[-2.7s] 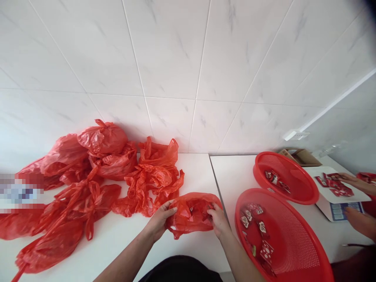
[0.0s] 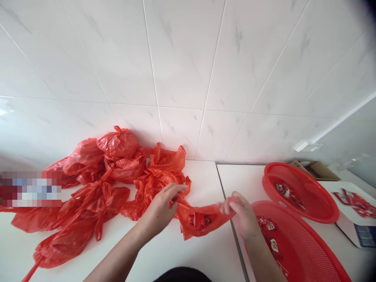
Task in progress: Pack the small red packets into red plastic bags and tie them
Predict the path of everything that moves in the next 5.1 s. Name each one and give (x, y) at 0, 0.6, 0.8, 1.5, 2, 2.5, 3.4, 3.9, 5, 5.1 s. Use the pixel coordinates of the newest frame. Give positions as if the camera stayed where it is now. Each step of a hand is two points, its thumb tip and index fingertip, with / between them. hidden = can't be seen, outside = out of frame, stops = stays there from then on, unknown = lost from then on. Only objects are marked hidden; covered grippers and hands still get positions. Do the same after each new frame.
red plastic bag: (200, 220) (194, 233) (194, 229) (195, 228) (194, 225) (191, 241) hidden hidden hidden hidden
red plastic bag: hidden hidden hidden (173, 202) (173, 202) (173, 202) (172, 209) (172, 247) (190, 219) (187, 216)
left hand: (173, 200)/(186, 188) (203, 217)/(205, 213) (196, 210)/(197, 216) (195, 208)/(192, 212) (176, 250)/(175, 246) (190, 239)/(193, 237) (159, 211)/(165, 201) (181, 216)/(180, 208) (163, 210)/(165, 218) (160, 204)/(161, 213)
right hand: (231, 199)/(232, 208) (200, 200)/(203, 215) (202, 200)/(195, 212) (205, 210)/(197, 203) (215, 205)/(210, 204) (198, 220)/(196, 215) (195, 216)/(198, 218) (193, 245)/(195, 249) (217, 240)/(218, 241) (222, 229)/(218, 229)

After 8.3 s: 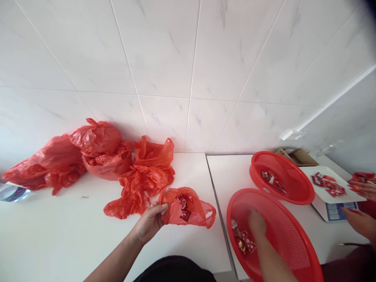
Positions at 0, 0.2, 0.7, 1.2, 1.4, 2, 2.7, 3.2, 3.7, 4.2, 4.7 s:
red plastic bag: (186, 208) (185, 209) (184, 208) (182, 210) (183, 206) (169, 241) (178, 232) (172, 232) (170, 227) (145, 237) (82, 202)
handful of small red packets: (184, 207) (184, 206) (180, 212) (177, 214) (174, 215) hidden hidden hidden hidden hidden hidden
left hand: (167, 203)/(168, 188) (167, 203)/(168, 187) (170, 203)/(172, 187) (163, 203)/(167, 186) (153, 199)/(156, 193) (164, 224)/(168, 219) (160, 222)/(162, 223) (160, 222)/(163, 226) (143, 243)/(145, 238) (123, 237)/(133, 234) (72, 203)/(75, 195)
right hand: (248, 209)/(246, 210) (247, 205)/(245, 202) (204, 204)/(200, 200) (208, 222)/(208, 219) (210, 210)/(214, 216) (159, 224)/(166, 236) (167, 218)/(168, 230) (170, 222)/(165, 225) (191, 207)/(188, 208) (190, 213)/(190, 210) (190, 222)/(189, 220)

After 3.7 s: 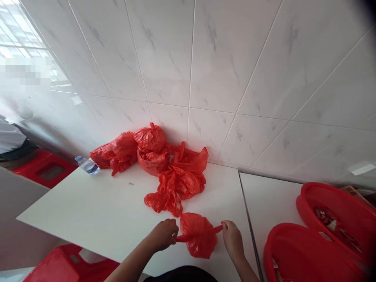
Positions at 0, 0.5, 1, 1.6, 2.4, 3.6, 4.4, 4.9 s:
red plastic bag: (198, 235) (175, 236) (131, 186) (127, 184) stops
red plastic bag: (157, 201) (157, 201) (157, 201) (201, 241) (205, 207) (201, 195) (210, 200) (208, 194)
handful of small red packets: outside outside outside outside outside outside outside (267, 263)
left hand: (177, 240)/(180, 236) (163, 227)/(171, 227) (130, 184)/(132, 178) (184, 234)/(189, 233) (183, 197)/(182, 199) (206, 200)/(207, 202) (199, 192)/(193, 191) (194, 188)/(192, 187)
right hand: (224, 221)/(220, 222) (224, 227)/(222, 224) (222, 238)/(219, 235) (200, 229)/(198, 233) (224, 208)/(225, 207) (211, 204)/(211, 193) (322, 258)/(318, 255) (263, 272)/(254, 253)

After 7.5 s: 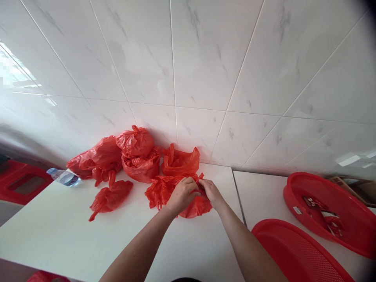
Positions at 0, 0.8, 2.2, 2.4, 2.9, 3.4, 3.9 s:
red plastic bag: (197, 204) (197, 201) (112, 213) stops
red plastic bag: (158, 192) (158, 192) (158, 192) (160, 192) (184, 216) (208, 216) (202, 233)
left hand: (199, 193)/(199, 195) (194, 184)/(192, 186) (139, 196)/(140, 187) (156, 195)/(151, 189) (172, 217)/(173, 211) (171, 195)/(168, 194) (195, 217)/(196, 215)
right hand: (199, 179)/(201, 190) (199, 185)/(195, 182) (206, 223)/(204, 221) (199, 229)/(197, 227) (191, 225)/(192, 214) (230, 213)/(234, 227) (219, 213)/(215, 212)

